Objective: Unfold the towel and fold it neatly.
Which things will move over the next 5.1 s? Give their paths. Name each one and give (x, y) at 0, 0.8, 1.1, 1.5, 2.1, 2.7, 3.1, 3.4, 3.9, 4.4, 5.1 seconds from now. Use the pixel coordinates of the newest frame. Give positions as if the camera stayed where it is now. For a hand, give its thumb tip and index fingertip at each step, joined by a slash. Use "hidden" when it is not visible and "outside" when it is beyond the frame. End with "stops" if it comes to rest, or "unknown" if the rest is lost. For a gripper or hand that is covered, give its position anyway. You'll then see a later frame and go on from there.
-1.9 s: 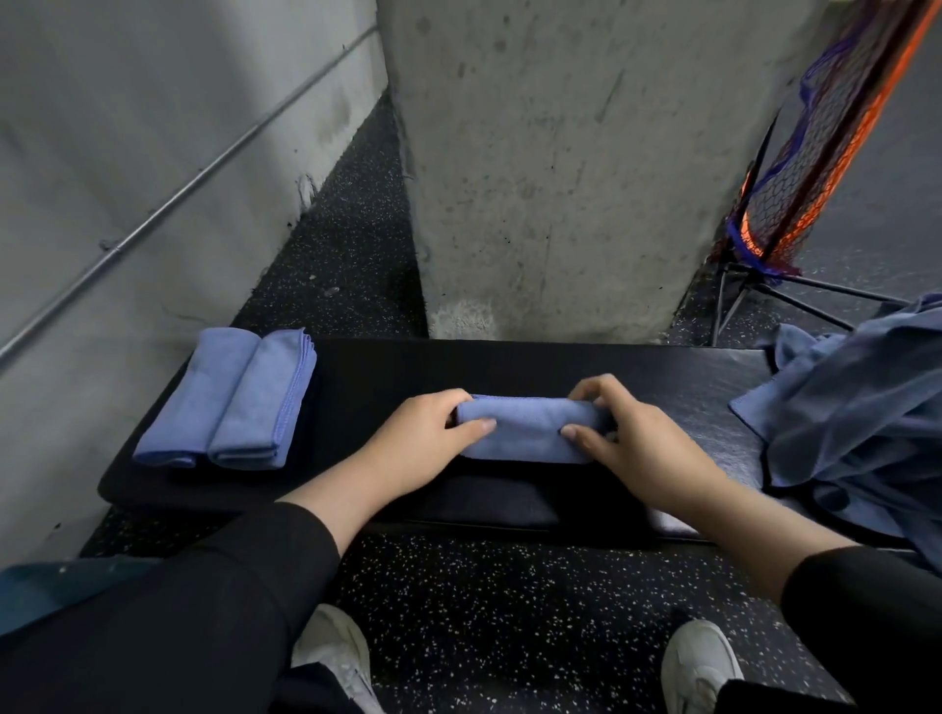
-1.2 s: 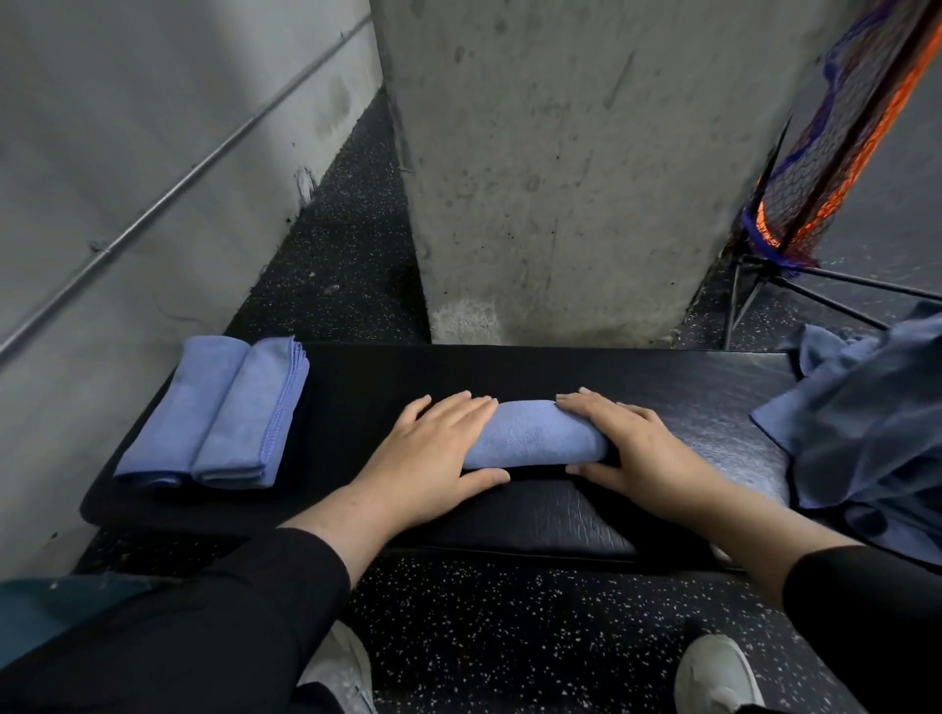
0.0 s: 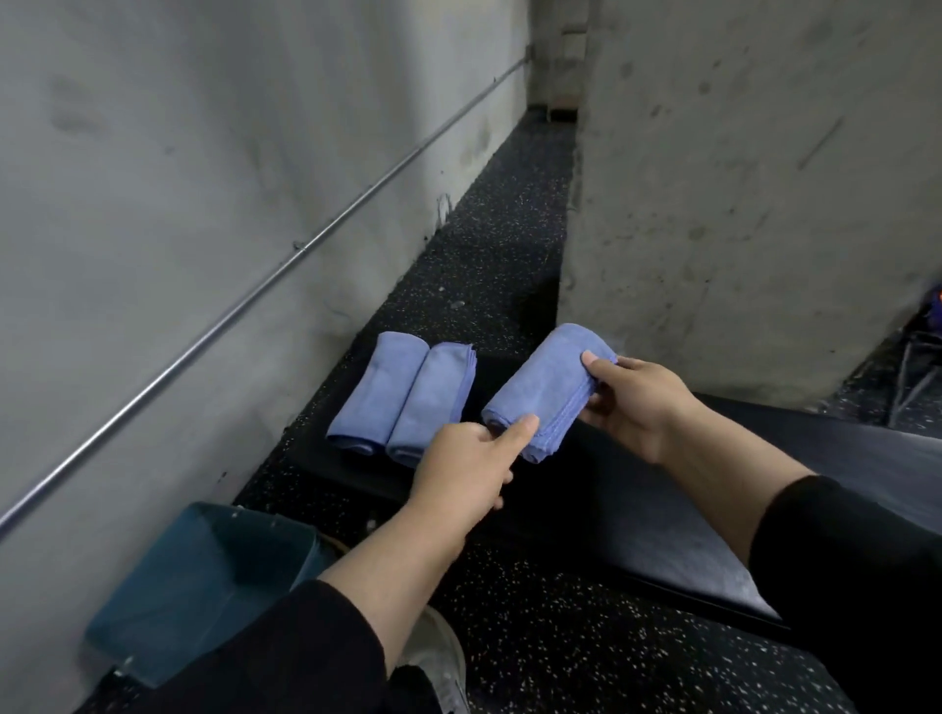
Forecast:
small folded blue towel: (551, 390) (489, 393) (506, 410) stops
blue Yoga Fitness towel: outside outside outside outside outside outside outside outside hidden outside (772, 450)
left hand: (531, 414)/(515, 462) (487, 433)/(494, 431) (545, 393)/(552, 391) (824, 411)/(819, 422) outside outside outside outside outside outside (689, 340)/(689, 370)
right hand: (580, 358)/(571, 361) (527, 351)/(537, 354) (600, 349)/(601, 368) (911, 438)/(900, 439) outside outside outside unknown

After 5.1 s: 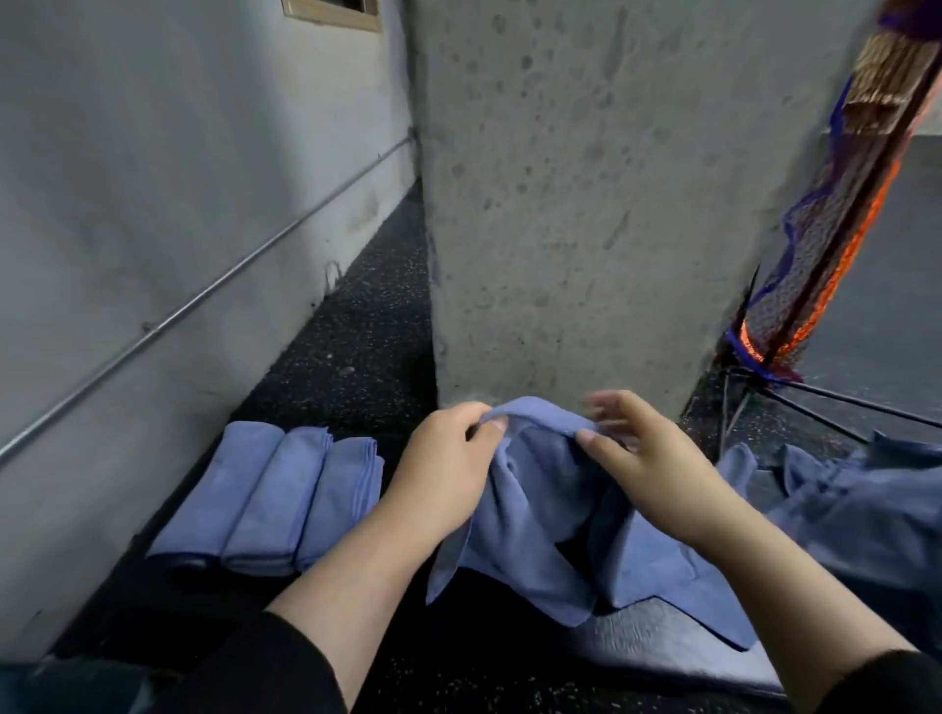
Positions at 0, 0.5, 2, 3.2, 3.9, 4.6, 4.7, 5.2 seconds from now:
blue Yoga Fitness towel: (567, 515) (615, 501) (810, 665) (684, 580) (572, 583) (604, 558) (597, 544) (586, 523)
left hand: (496, 418)/(498, 447) (511, 431)/(519, 443) (504, 490)/(465, 531) (439, 230)/(438, 269) (468, 552)/(442, 547) (496, 468)/(507, 478) (498, 458)/(506, 469) (492, 446)/(504, 453)
right hand: (576, 434)/(577, 411) (642, 428)/(649, 444) (897, 398)/(872, 441) (854, 288)/(827, 319) (651, 567)/(680, 543) (639, 487)/(643, 492) (653, 448)/(663, 448) (640, 502)/(631, 475)

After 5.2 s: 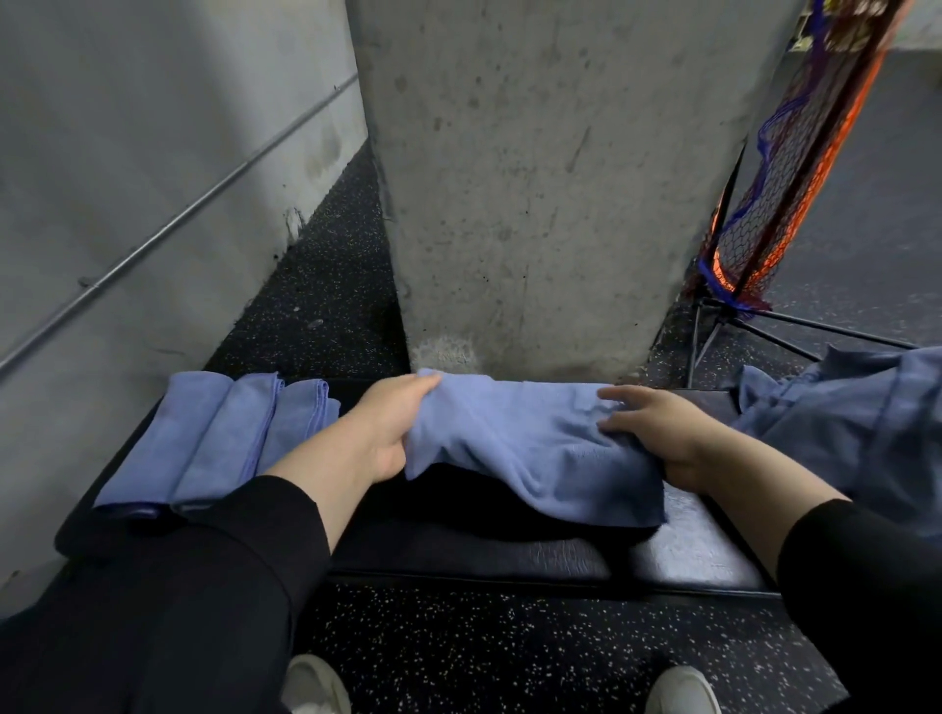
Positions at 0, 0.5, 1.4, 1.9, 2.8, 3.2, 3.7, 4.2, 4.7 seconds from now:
blue Yoga Fitness towel: (533, 445) (528, 428) (524, 458) (521, 476) (517, 442) (516, 441) (521, 453) (530, 526) (519, 467)
left hand: (444, 379)/(458, 386) (421, 385)/(436, 387) (430, 426)/(424, 418) (450, 517)/(442, 487) (432, 464)/(440, 462) (414, 460)/(405, 464) (437, 487)/(395, 469) (427, 543)/(412, 565) (422, 390)/(416, 425)
right hand: (595, 426)/(588, 400) (626, 407)/(612, 399) (655, 468)/(622, 459) (635, 539)/(632, 529) (628, 497)/(614, 474) (620, 466)/(631, 480) (631, 475)/(662, 497) (666, 561)/(684, 584) (608, 407)/(622, 436)

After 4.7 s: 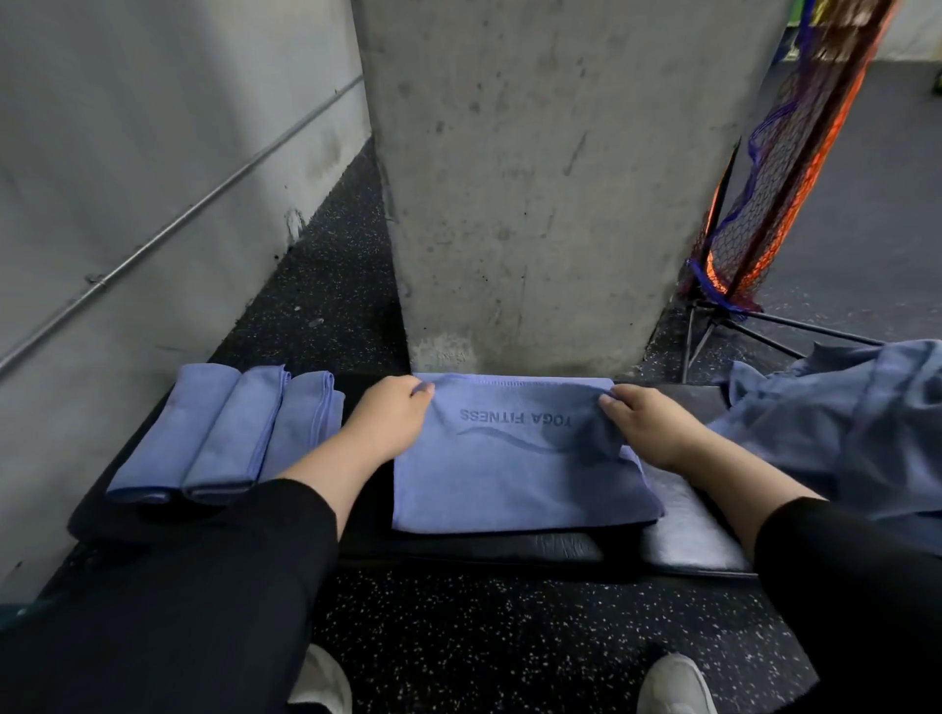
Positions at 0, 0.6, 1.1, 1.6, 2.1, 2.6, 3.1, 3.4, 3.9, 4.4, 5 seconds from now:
blue Yoga Fitness towel: (518, 453) (528, 507) (532, 475) (521, 464) (533, 496) (528, 494) (520, 507) (524, 501) (523, 505) (529, 491) (546, 484)
left hand: (425, 381)/(420, 413) (437, 453)/(412, 475) (420, 385)/(441, 397) (439, 391)/(445, 409) (441, 468)/(411, 497) (434, 374)/(431, 399) (422, 417)/(413, 435) (416, 393)/(409, 416) (432, 411)/(444, 402) (434, 399)/(411, 395) (396, 364)/(371, 372)
right hand: (603, 397)/(616, 424) (621, 479)/(638, 496) (625, 398)/(606, 412) (596, 396)/(610, 425) (626, 493)/(640, 515) (611, 376)/(610, 397) (600, 419)/(622, 443) (618, 395)/(632, 421) (597, 435)/(608, 412) (624, 421)/(636, 407) (714, 327)/(702, 328)

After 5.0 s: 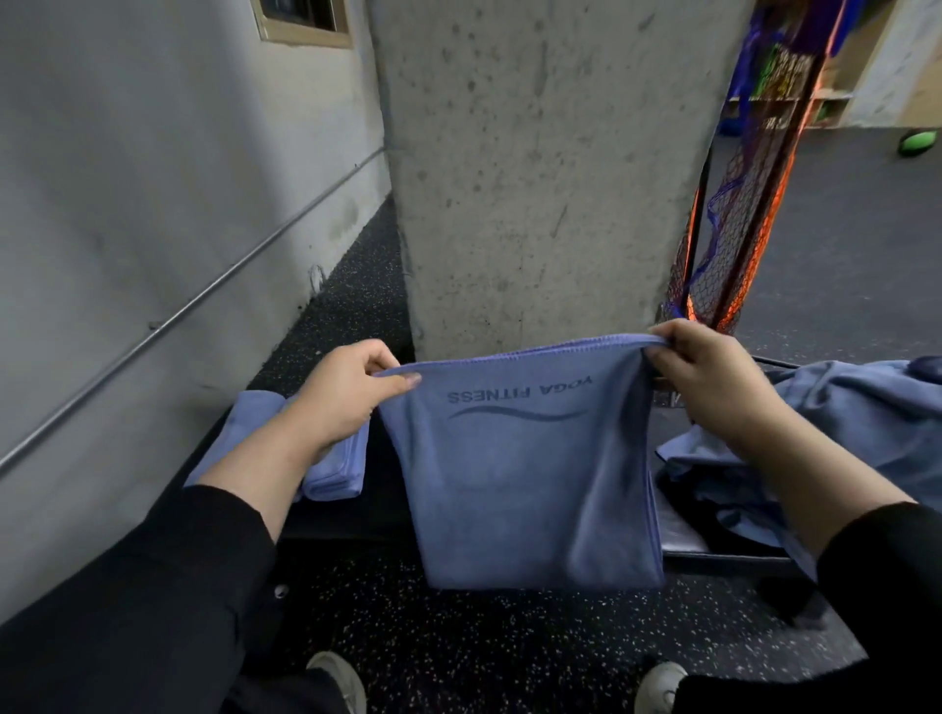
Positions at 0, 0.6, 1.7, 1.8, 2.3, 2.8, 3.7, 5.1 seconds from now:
blue Yoga Fitness towel: (530, 464) (552, 462) (516, 486) (516, 482) (523, 469) (521, 465) (519, 444) (515, 462)
left hand: (420, 378)/(401, 384) (404, 353)/(391, 359) (484, 433)/(481, 414) (491, 475)/(489, 442) (494, 440)/(489, 410) (497, 524)/(503, 481) (440, 465)/(438, 479) (503, 446)/(507, 416)
right hand: (648, 349)/(640, 349) (720, 306)/(726, 310) (542, 426)/(553, 400) (535, 470)/(551, 438) (545, 446)/(554, 415) (561, 544)/(557, 524) (609, 487)/(595, 473) (530, 439)/(533, 420)

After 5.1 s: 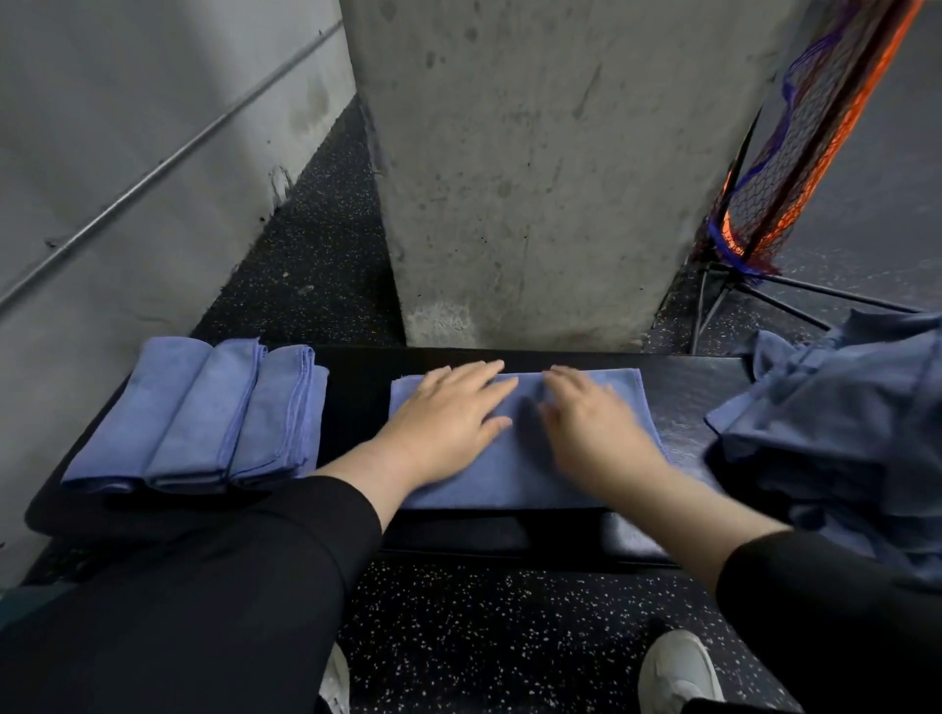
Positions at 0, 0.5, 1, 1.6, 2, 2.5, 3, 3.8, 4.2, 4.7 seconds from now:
blue Yoga Fitness towel: (523, 440) (520, 442) (511, 437) (497, 437) (509, 433) (517, 419) (499, 484) (502, 452) stops
left hand: (506, 415)/(511, 372) (489, 409)/(492, 374) (442, 437)/(453, 411) (435, 468)/(436, 442) (494, 541)/(495, 474) (463, 446)/(460, 458) (434, 462)/(451, 448) (488, 437)/(492, 404) (482, 456)/(478, 397) (486, 513)/(481, 449)
right hand: (543, 407)/(546, 377) (558, 436)/(561, 419) (522, 415)/(526, 399) (517, 503)/(512, 489) (547, 495)/(550, 500) (571, 501)/(560, 486) (557, 455)/(556, 464) (514, 423)/(516, 394) (537, 461)/(535, 403) (555, 485)/(551, 462)

